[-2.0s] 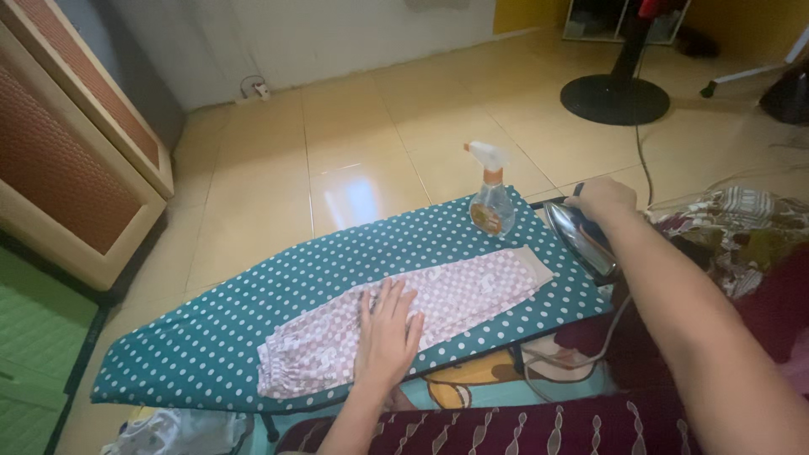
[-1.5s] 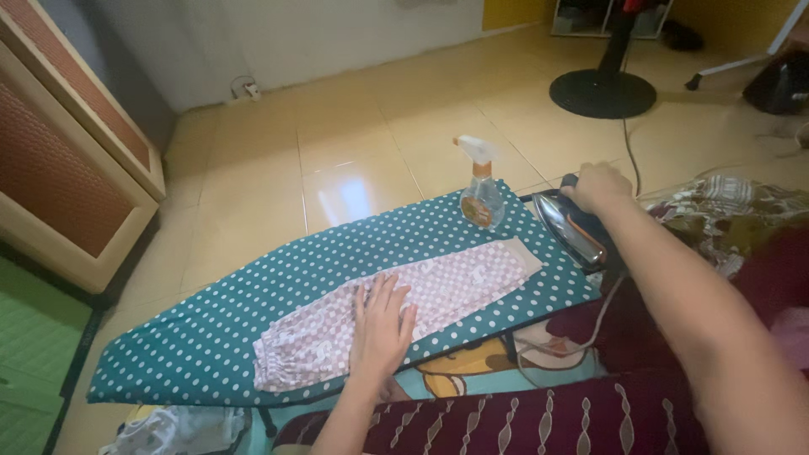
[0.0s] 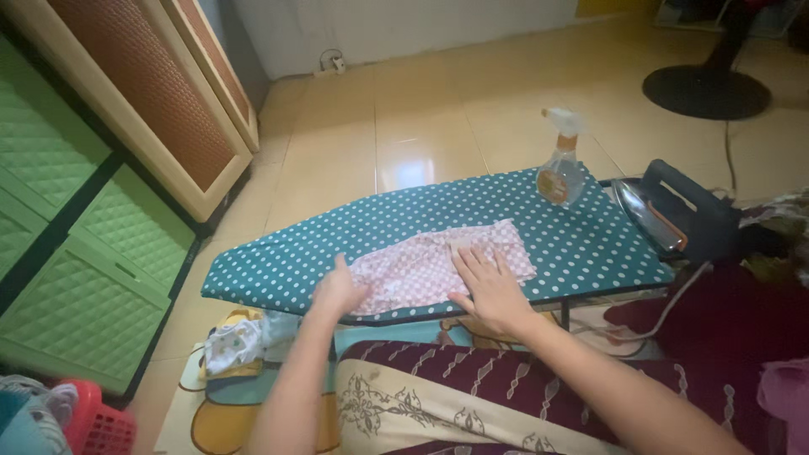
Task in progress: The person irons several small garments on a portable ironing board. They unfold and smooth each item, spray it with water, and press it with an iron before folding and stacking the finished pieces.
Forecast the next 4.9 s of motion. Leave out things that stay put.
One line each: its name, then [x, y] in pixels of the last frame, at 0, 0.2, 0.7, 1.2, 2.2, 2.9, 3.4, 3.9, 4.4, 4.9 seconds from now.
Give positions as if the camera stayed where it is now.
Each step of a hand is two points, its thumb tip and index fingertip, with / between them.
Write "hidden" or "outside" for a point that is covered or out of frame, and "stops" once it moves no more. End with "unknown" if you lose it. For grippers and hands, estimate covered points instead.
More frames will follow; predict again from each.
pink checkered pants: [436, 267] [447, 265] [476, 250] [474, 252] [477, 260] [284, 334] [169, 424] [200, 342] [201, 335] [222, 351]
left hand: [373, 285]/[336, 254] [393, 249]/[368, 215] [462, 229]/[467, 216] [421, 231]/[412, 226] [454, 266]/[439, 253] [264, 364]/[266, 331] [185, 420]/[192, 397] [211, 365]/[213, 360] [199, 349]/[199, 348] [288, 230]/[287, 220]
right hand: [451, 296]/[457, 255] [452, 294]/[458, 256] [514, 253]/[519, 232] [462, 304]/[464, 288] [487, 283]/[499, 254] [337, 335]/[313, 304] [227, 397]/[198, 378] [262, 365]/[244, 359] [297, 336]/[287, 329] [455, 273]/[447, 253]

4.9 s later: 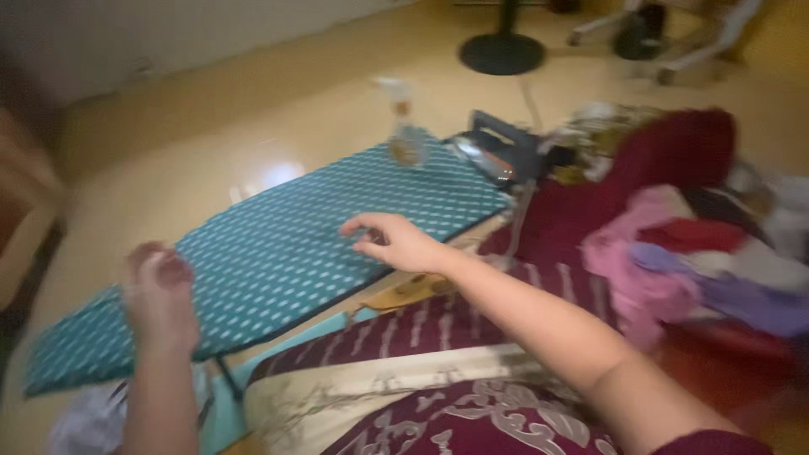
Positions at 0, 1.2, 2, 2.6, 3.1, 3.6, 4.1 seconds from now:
pink shirt with candy print: [628, 262] [664, 296] [583, 194] [407, 212] [345, 247] [344, 233] [331, 232]
left hand: [162, 252]/[156, 241] [607, 267]/[600, 241] [482, 231]/[477, 215] [232, 137]/[235, 125] [286, 306]/[279, 277] [210, 263]/[209, 258] [116, 192]/[111, 172]
right hand: [357, 248]/[344, 232] [625, 244]/[624, 238] [719, 42]/[711, 44] [504, 70]/[491, 59] [417, 247]/[435, 245] [429, 193]/[432, 189] [471, 103]/[466, 79]

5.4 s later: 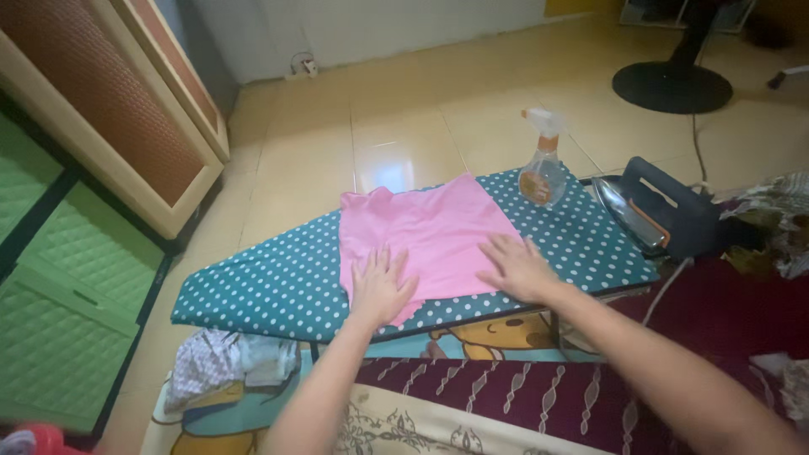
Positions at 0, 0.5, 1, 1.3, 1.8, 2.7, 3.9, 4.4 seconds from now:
clear spray bottle with orange collar: [544, 168] [538, 160] [527, 212] [520, 211] [469, 239] [355, 217] [260, 259] [260, 259]
left hand: [416, 280]/[403, 248] [407, 266]/[389, 236] [335, 255]/[339, 238] [319, 264]/[321, 246] [316, 266]/[316, 246] [389, 251]/[343, 217] [435, 262]/[424, 235] [450, 262]/[431, 233]
right hand: [480, 276]/[482, 242] [525, 142]/[537, 114] [480, 215]/[484, 221] [469, 195]/[480, 198] [419, 231]/[438, 237] [341, 206]/[339, 177] [481, 263]/[493, 226] [617, 173]/[625, 152]

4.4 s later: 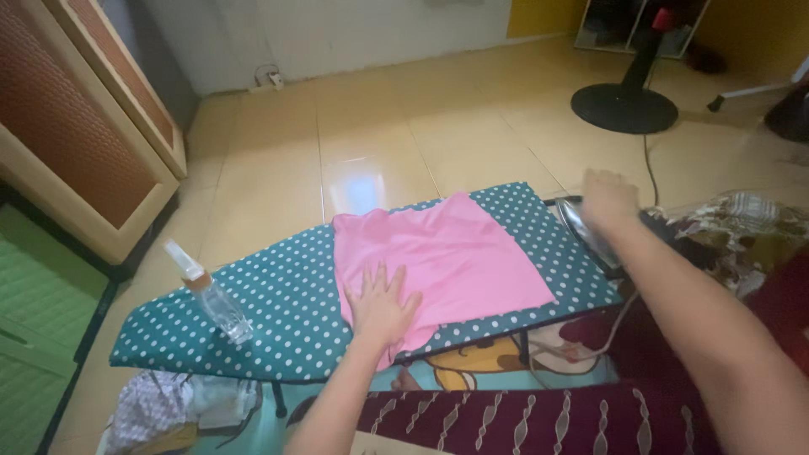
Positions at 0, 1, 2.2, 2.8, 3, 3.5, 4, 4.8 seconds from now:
black and silver electric iron: [597, 234] [490, 296] [534, 262] [406, 331] [411, 334] [420, 288] [458, 296] [514, 253]
left hand: [420, 296]/[400, 265] [354, 278]/[355, 259] [366, 274]/[361, 257] [337, 297]/[336, 284] [328, 293]/[327, 276] [361, 347]/[321, 296] [366, 347]/[351, 294] [448, 324]/[424, 283]
right hand: [582, 200]/[589, 179] [446, 278]/[461, 251] [496, 235]/[526, 229] [381, 325]/[395, 291] [389, 332]/[402, 297] [381, 274]/[405, 259] [430, 289]/[453, 263] [485, 238]/[512, 225]

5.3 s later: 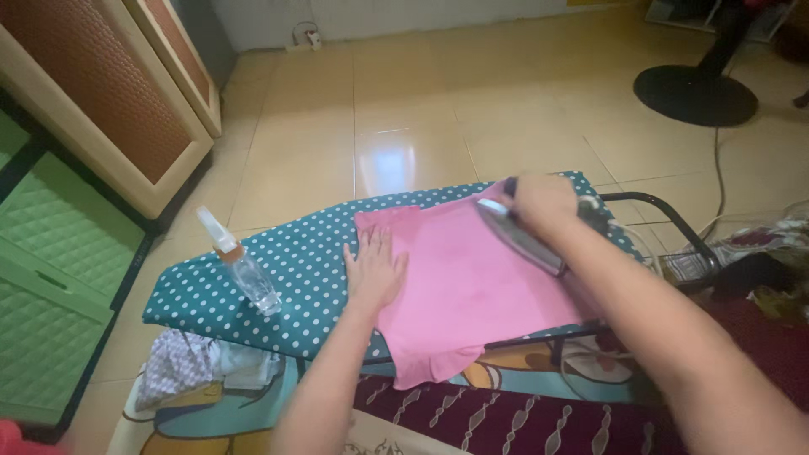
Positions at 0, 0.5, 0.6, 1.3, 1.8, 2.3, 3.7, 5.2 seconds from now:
black and silver electric iron: [533, 230] [503, 232] [475, 244] [455, 241] [411, 231] [439, 244] [556, 217] [669, 238]
left hand: [405, 256]/[386, 230] [372, 244]/[356, 218] [370, 251]/[357, 224] [349, 254]/[323, 227] [366, 264]/[328, 231] [362, 265]/[357, 236] [428, 260]/[415, 234] [395, 337]/[408, 322]
right hand: [496, 201]/[523, 198] [468, 209]/[487, 198] [440, 228]/[462, 210] [425, 222]/[448, 206] [382, 213]/[401, 201] [407, 219]/[431, 207] [525, 184]/[551, 182] [593, 267]/[591, 238]

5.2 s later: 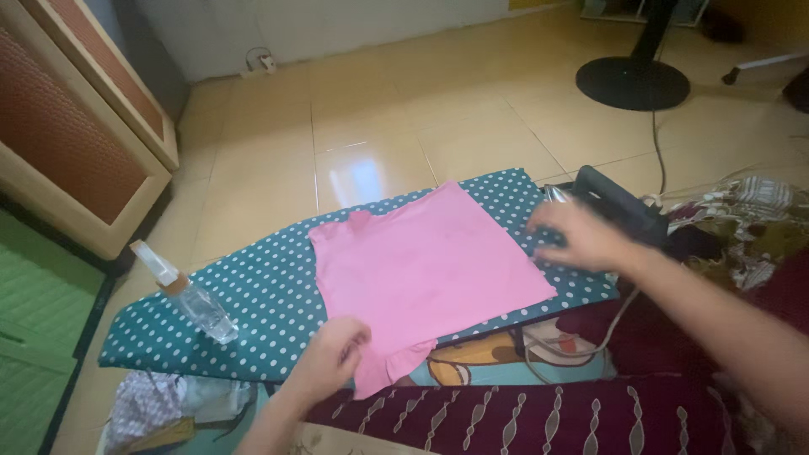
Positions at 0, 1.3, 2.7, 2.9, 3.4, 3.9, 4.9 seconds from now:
black and silver electric iron: [609, 211] [609, 211] [609, 211] [609, 211] [609, 211] [590, 216] [450, 263]
pink shirt with candy print: [423, 272] [414, 253] [417, 263] stops
left hand: [354, 350]/[365, 334] [324, 301]/[314, 269] [347, 328]/[351, 297] [347, 334]/[341, 289] [359, 285]/[344, 258] [352, 279]/[335, 256] [355, 287]/[338, 262]
right hand: [539, 257]/[534, 228] [504, 236]/[495, 229] [393, 308]/[380, 298] [389, 293]/[381, 281] [440, 254]/[449, 221] [579, 187]/[591, 181] [423, 229]/[444, 217]

